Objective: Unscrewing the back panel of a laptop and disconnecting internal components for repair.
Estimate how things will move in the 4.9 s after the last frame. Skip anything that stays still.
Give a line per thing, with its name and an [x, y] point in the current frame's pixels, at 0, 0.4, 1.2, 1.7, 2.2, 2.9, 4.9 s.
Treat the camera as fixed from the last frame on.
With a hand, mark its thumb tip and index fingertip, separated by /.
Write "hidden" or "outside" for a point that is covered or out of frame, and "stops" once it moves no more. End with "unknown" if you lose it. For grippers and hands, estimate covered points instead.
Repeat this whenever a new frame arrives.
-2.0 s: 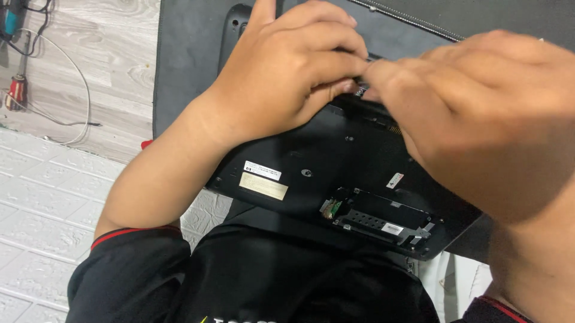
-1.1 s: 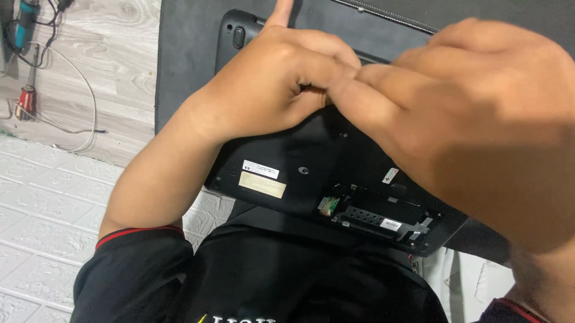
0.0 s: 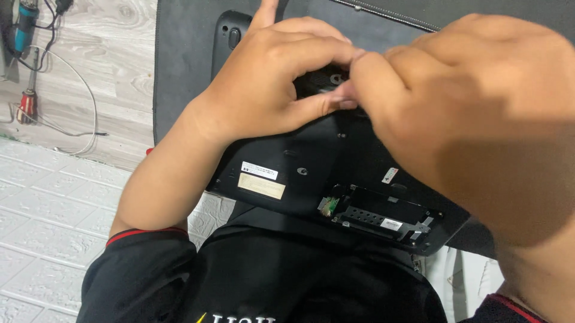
black laptop: [343, 142] [344, 143] [347, 144] [347, 144] [346, 145] [348, 144] [365, 151]
blue-capped precision screwdriver: hidden hidden hidden [346, 72] [365, 74] [387, 77] [569, 211]
left hand: [357, 91]/[358, 69] [350, 83]/[357, 70] [323, 69]/[337, 83] [340, 70]/[332, 81] [330, 70]/[334, 81] [301, 61]/[347, 57] [330, 82]/[334, 50]
right hand: [346, 54]/[395, 90] [339, 80]/[367, 90] [356, 86]/[344, 71] [302, 87]/[392, 96] [311, 79]/[407, 108] [383, 77]/[412, 65] [557, 204]/[567, 193]

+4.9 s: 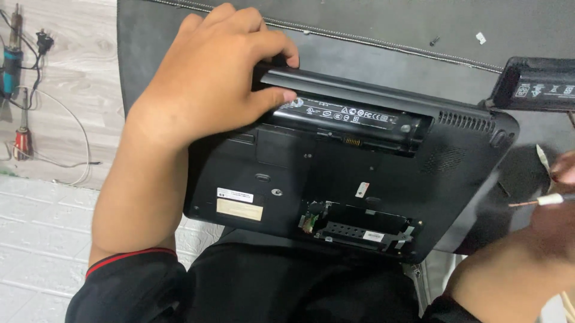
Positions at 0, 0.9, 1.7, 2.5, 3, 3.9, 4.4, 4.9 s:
black laptop: [332, 161] [309, 152] [308, 150] [309, 149] [310, 149] [294, 147] [289, 148] [290, 148]
blue-capped precision screwdriver: [559, 198] [339, 99] [339, 100] [346, 101] [351, 86] hidden hidden hidden
left hand: [290, 98]/[290, 67] [294, 102]/[292, 63] [294, 103]/[289, 62] [294, 100]/[290, 59] [295, 102]/[289, 61] [273, 96]/[281, 43] [269, 98]/[276, 42] [267, 98]/[274, 48]
right hand: [545, 192]/[555, 180] [360, 97]/[360, 105] [360, 95]/[356, 109] [377, 89]/[366, 110] [367, 67]/[367, 80] [345, 80]/[333, 103] [348, 83]/[342, 107] [350, 82]/[346, 109]

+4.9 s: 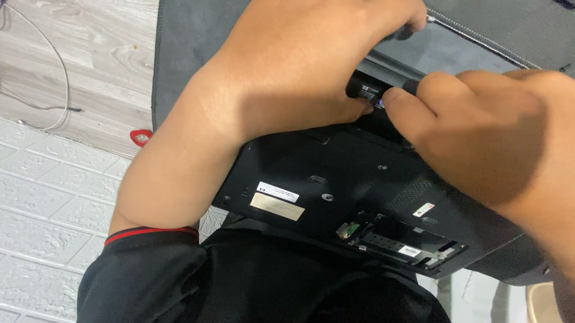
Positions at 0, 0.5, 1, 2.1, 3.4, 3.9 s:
black laptop: [377, 166] [386, 167] [380, 186] [388, 177] [400, 183] [406, 184]
blue-capped precision screwdriver: hidden hidden hidden hidden [567, 188] [462, 107]
left hand: [358, 98]/[395, 39] [373, 115]/[390, 50] [367, 117]/[376, 77] [390, 79]/[368, 121] [373, 85]/[381, 71] [378, 81]/[390, 70]
right hand: [441, 92]/[432, 124] [477, 141]/[496, 101] [455, 174]/[488, 142] [442, 153]/[495, 139] outside/[560, 157] [487, 94]/[476, 90]

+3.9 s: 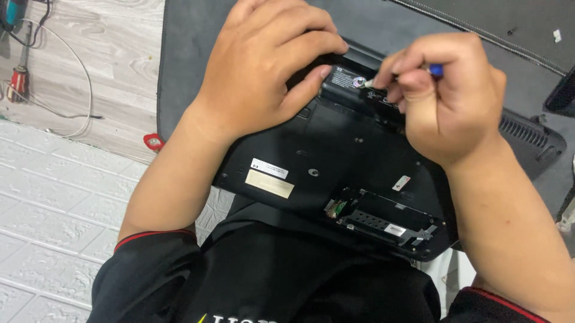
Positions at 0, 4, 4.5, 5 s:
black laptop: [361, 146] [362, 145] [360, 152] [372, 140]
blue-capped precision screwdriver: [400, 77] hidden hidden [480, 144]
left hand: [330, 59]/[338, 49] [358, 80]/[354, 95] [351, 82]/[358, 84] [342, 49]/[377, 57]

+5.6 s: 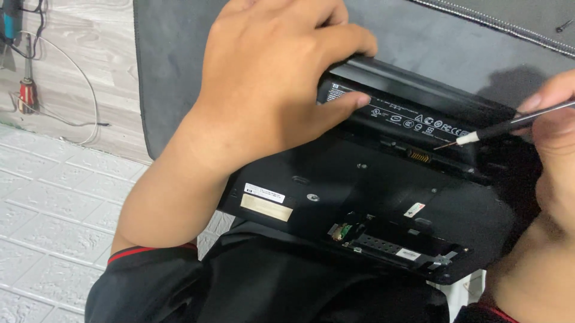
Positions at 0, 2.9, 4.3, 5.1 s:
black laptop: [368, 166] [393, 176] [390, 193] [391, 185]
blue-capped precision screwdriver: [512, 125] hidden [476, 158] outside
left hand: [362, 98]/[361, 57] [351, 77]/[358, 50] [370, 134]/[379, 130] [362, 122]/[377, 127]

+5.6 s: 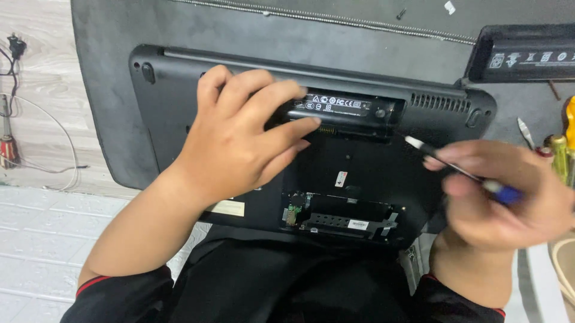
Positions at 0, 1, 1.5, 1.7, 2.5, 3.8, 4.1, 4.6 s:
blue-capped precision screwdriver: [458, 168] [420, 155] [422, 150] [422, 149] [437, 156] [424, 135] [429, 135] [431, 137]
left hand: [307, 130]/[309, 123] [361, 105]/[378, 108] [360, 104]/[374, 107] [356, 103]/[374, 107] [367, 101]/[360, 101] [386, 112]/[369, 102] [384, 115]/[379, 106] [385, 107]/[376, 100]
right hand: [455, 166]/[470, 165] [419, 151]/[420, 158] [426, 142]/[424, 160] [427, 144]/[423, 160] [441, 160]/[444, 165] [414, 129]/[415, 125] [417, 128]/[419, 126] [410, 135]/[417, 132]

